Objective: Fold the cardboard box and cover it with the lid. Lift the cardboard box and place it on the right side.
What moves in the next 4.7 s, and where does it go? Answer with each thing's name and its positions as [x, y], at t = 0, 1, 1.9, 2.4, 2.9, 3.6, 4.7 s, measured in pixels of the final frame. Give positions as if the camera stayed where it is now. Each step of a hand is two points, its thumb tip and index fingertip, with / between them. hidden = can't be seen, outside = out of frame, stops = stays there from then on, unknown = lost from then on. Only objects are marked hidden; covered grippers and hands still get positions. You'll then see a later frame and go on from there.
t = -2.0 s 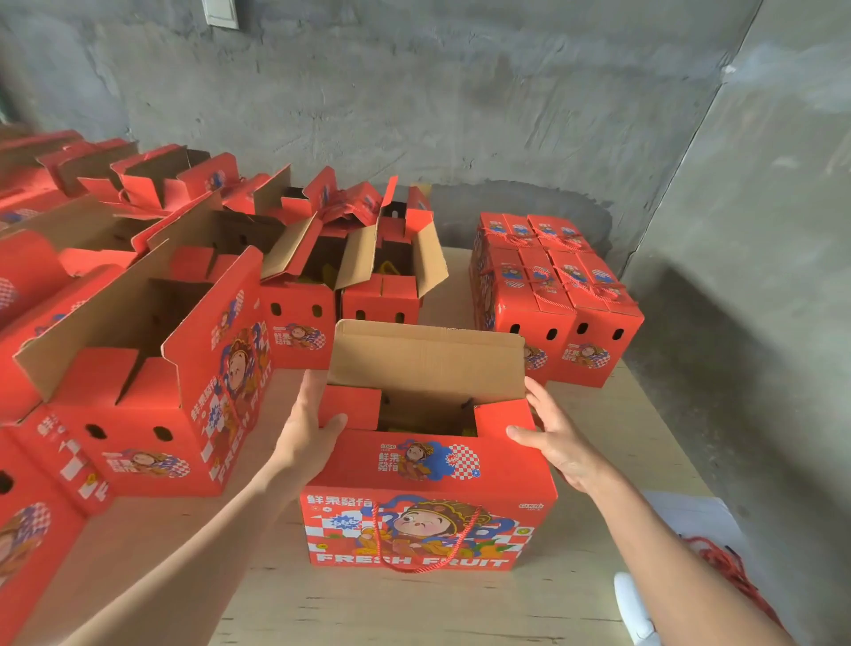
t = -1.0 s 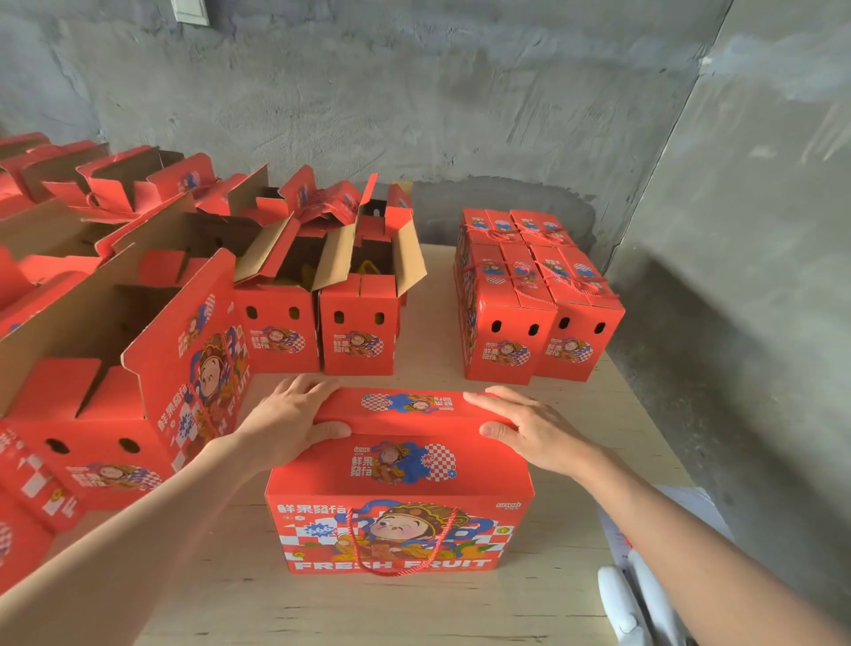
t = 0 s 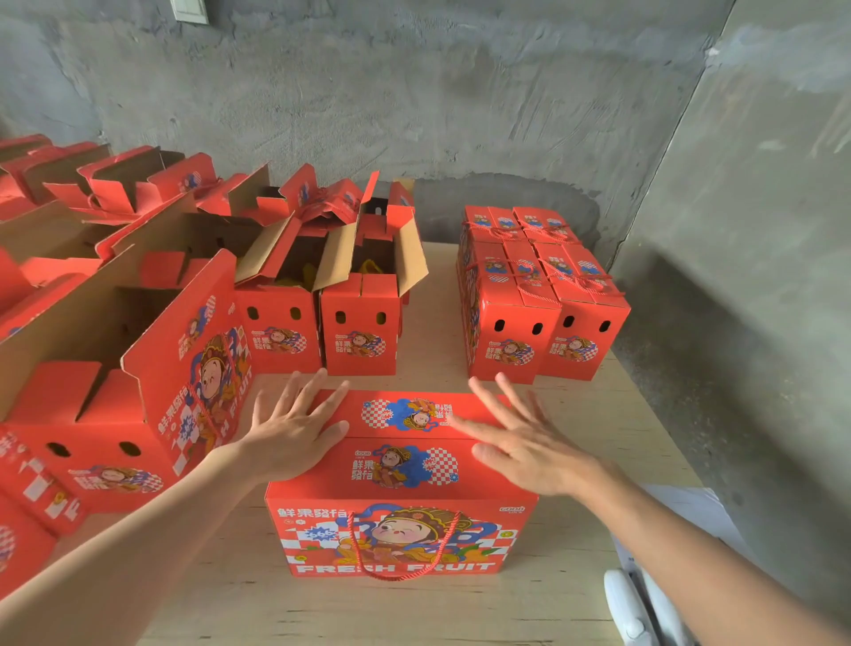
red cardboard fruit box: [402, 485] [434, 472] [447, 476] [450, 471] [467, 420] [561, 439] [629, 407]
left hand: [347, 419]/[348, 377] [378, 421]/[349, 417] [393, 330]/[414, 348] [398, 445]/[404, 424] [404, 365]/[413, 349] [517, 397]/[516, 374] [608, 379]/[599, 355]
right hand: [472, 442]/[450, 412] [450, 499]/[473, 434] [453, 336]/[439, 343] [445, 308]/[444, 320] [473, 189]/[476, 204] [579, 258]/[587, 271] [658, 269]/[660, 278]

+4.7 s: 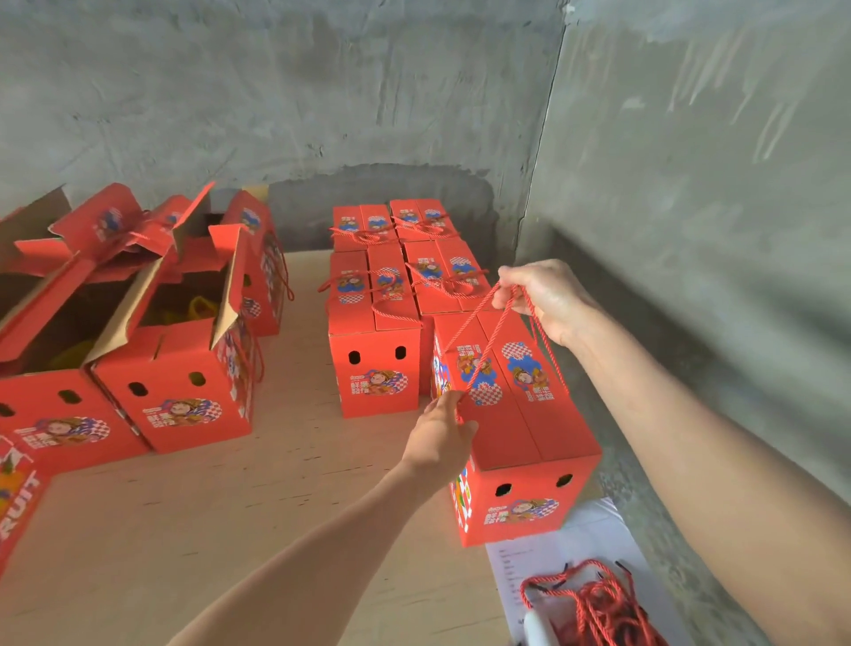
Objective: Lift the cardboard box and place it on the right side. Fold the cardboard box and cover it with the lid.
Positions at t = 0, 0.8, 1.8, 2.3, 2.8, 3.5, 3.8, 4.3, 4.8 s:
red cardboard fruit box: [179, 353] [179, 353] [165, 371] [169, 468] [225, 506] [159, 536] [136, 562] [138, 566] [112, 582]
left hand: [467, 414]/[459, 382] [368, 450]/[383, 448] outside [4, 446]/[13, 420] [36, 464]/[68, 464] outside outside outside outside
right hand: [494, 275]/[495, 288] [364, 384]/[359, 352] [159, 447]/[174, 432] [230, 532]/[260, 539] [395, 514]/[386, 489] [303, 492]/[291, 461] [288, 502]/[270, 485] [294, 583]/[256, 492] [265, 502]/[255, 454]

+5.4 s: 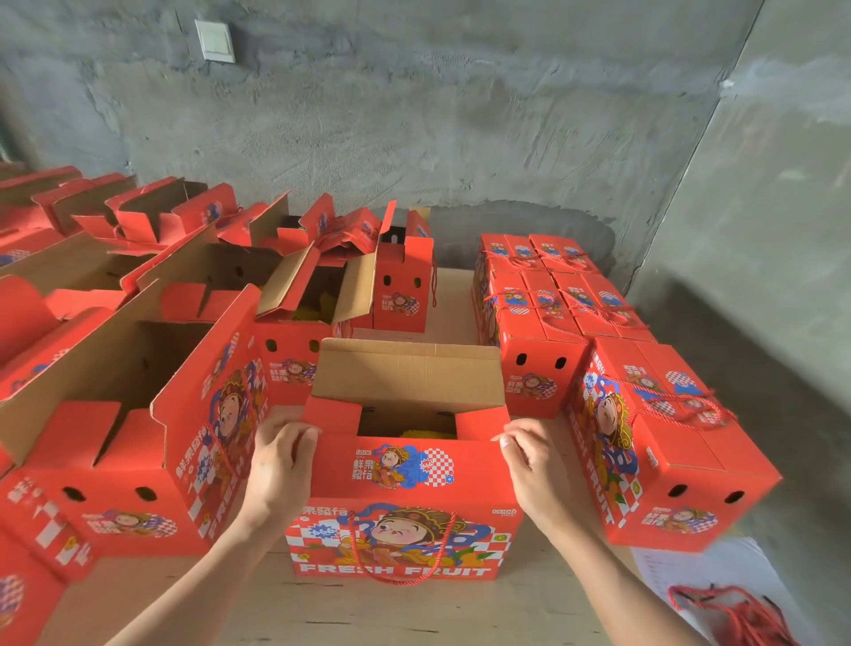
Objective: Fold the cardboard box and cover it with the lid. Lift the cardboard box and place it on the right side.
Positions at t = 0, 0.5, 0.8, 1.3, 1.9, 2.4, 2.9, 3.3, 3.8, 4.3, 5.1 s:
red cardboard fruit box: [403, 473] [404, 474] [405, 474] [407, 474] [407, 487] [402, 487] [401, 487] [403, 487] [427, 478] [447, 491] [450, 498]
left hand: [307, 427]/[319, 431] [318, 420]/[315, 425] [314, 423]/[316, 407] [310, 423]/[275, 374] [348, 429]/[333, 396] [359, 431]/[350, 384] [354, 424]/[356, 386] [395, 453]/[395, 412] [418, 442]/[411, 405] [368, 459]/[369, 496] [369, 427]/[384, 429]
right hand: [509, 439]/[500, 445] [498, 434]/[501, 440] [497, 439]/[513, 412] [491, 446]/[493, 398] [481, 442]/[474, 396] [481, 436]/[467, 404] [487, 434]/[469, 409] [485, 429]/[464, 411] [481, 468]/[495, 443] [511, 498]/[519, 521] [481, 358]/[463, 362]

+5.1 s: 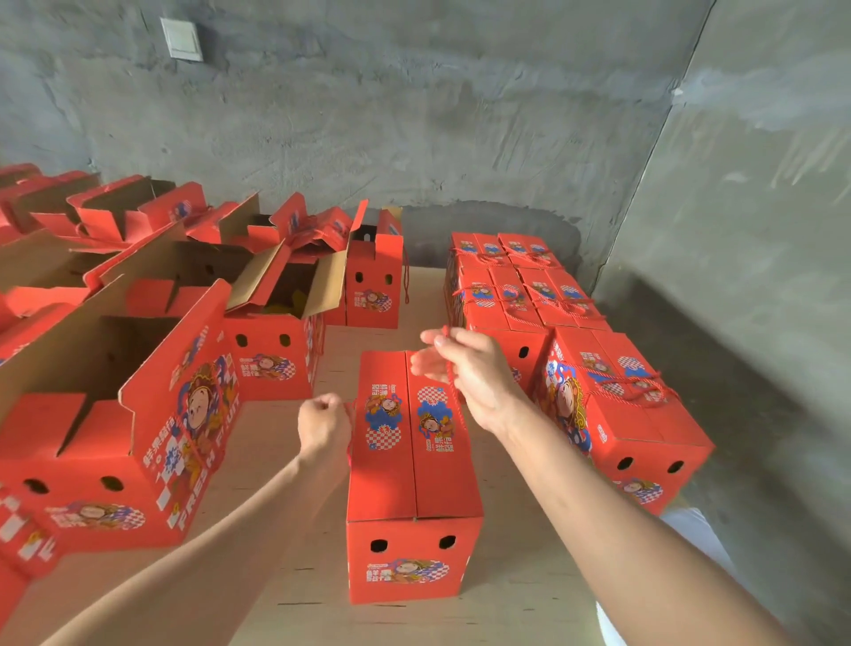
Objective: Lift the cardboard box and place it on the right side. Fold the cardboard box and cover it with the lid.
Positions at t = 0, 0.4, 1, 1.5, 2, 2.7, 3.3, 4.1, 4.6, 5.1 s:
red cardboard fruit box: [412, 473] [411, 488] [395, 447] [407, 420] [453, 423] [448, 425] [499, 396] [444, 272] stops
red cardboard fruit box: [375, 272] [375, 272] [375, 272] [375, 272] [375, 272] [375, 272] [375, 272] [374, 256] [377, 265] [407, 289]
red cardboard fruit box: [279, 322] [279, 322] [279, 322] [279, 322] [279, 322] [279, 322] [279, 322] [290, 309] [291, 309] [306, 322]
left hand: [336, 412]/[350, 412] [384, 324]/[389, 314] [343, 380]/[358, 373] [373, 374]/[378, 355] [439, 428]/[435, 409] [464, 448]/[448, 405] [469, 409]/[485, 396] [309, 293]/[309, 278] [308, 297]/[312, 282] [280, 330]/[291, 328]
right hand: [439, 341]/[422, 345] [390, 348]/[378, 355] [400, 255]/[400, 264] [419, 238]/[422, 248] [471, 305]/[473, 319] [457, 484]/[467, 409] [494, 426]/[495, 392] [390, 297]/[385, 286] [364, 297]/[366, 291] [414, 320]/[424, 316]

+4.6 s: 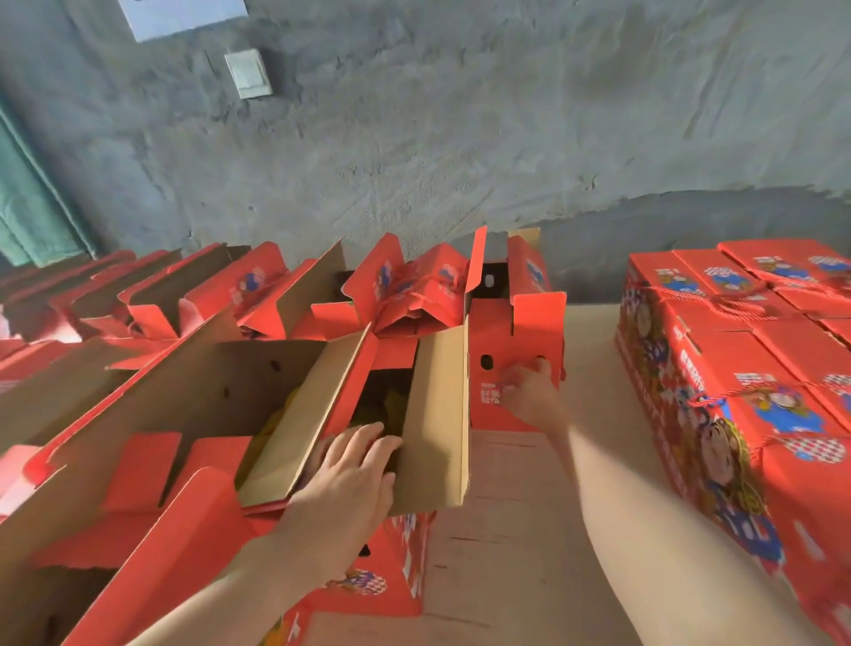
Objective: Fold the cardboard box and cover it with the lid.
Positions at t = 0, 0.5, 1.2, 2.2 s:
red cardboard fruit box: [516, 340] [589, 401] [605, 427] outside
red cardboard fruit box: [372, 466] [397, 503] [384, 513] [310, 571]
left hand: [397, 455]/[406, 414] [342, 548]/[366, 533] [347, 446]/[341, 453] outside
right hand: [498, 393]/[498, 378] [610, 462]/[624, 446] [595, 494]/[616, 466] outside

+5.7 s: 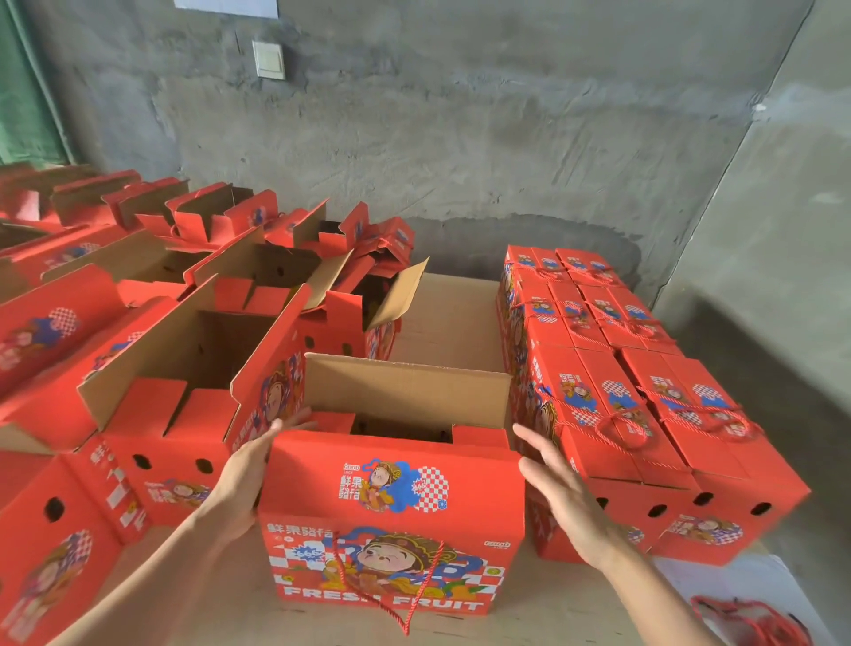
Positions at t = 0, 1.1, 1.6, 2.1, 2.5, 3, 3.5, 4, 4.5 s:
red cardboard fruit box: [396, 493] [395, 496] [398, 498] [398, 513] stops
left hand: [280, 420]/[309, 419] [301, 442]/[295, 436] [306, 445]/[284, 390] [345, 449]/[327, 413] [348, 447]/[338, 399] [349, 444]/[355, 400] [400, 460]/[369, 408] [401, 459]/[386, 404] [373, 455]/[383, 405]
right hand: [508, 460]/[501, 431] [495, 465]/[508, 446] [490, 470]/[496, 416] [480, 458]/[474, 432] [482, 455]/[471, 427] [482, 454]/[472, 426] [483, 454]/[474, 426] [459, 457]/[439, 423] [462, 458]/[440, 425]

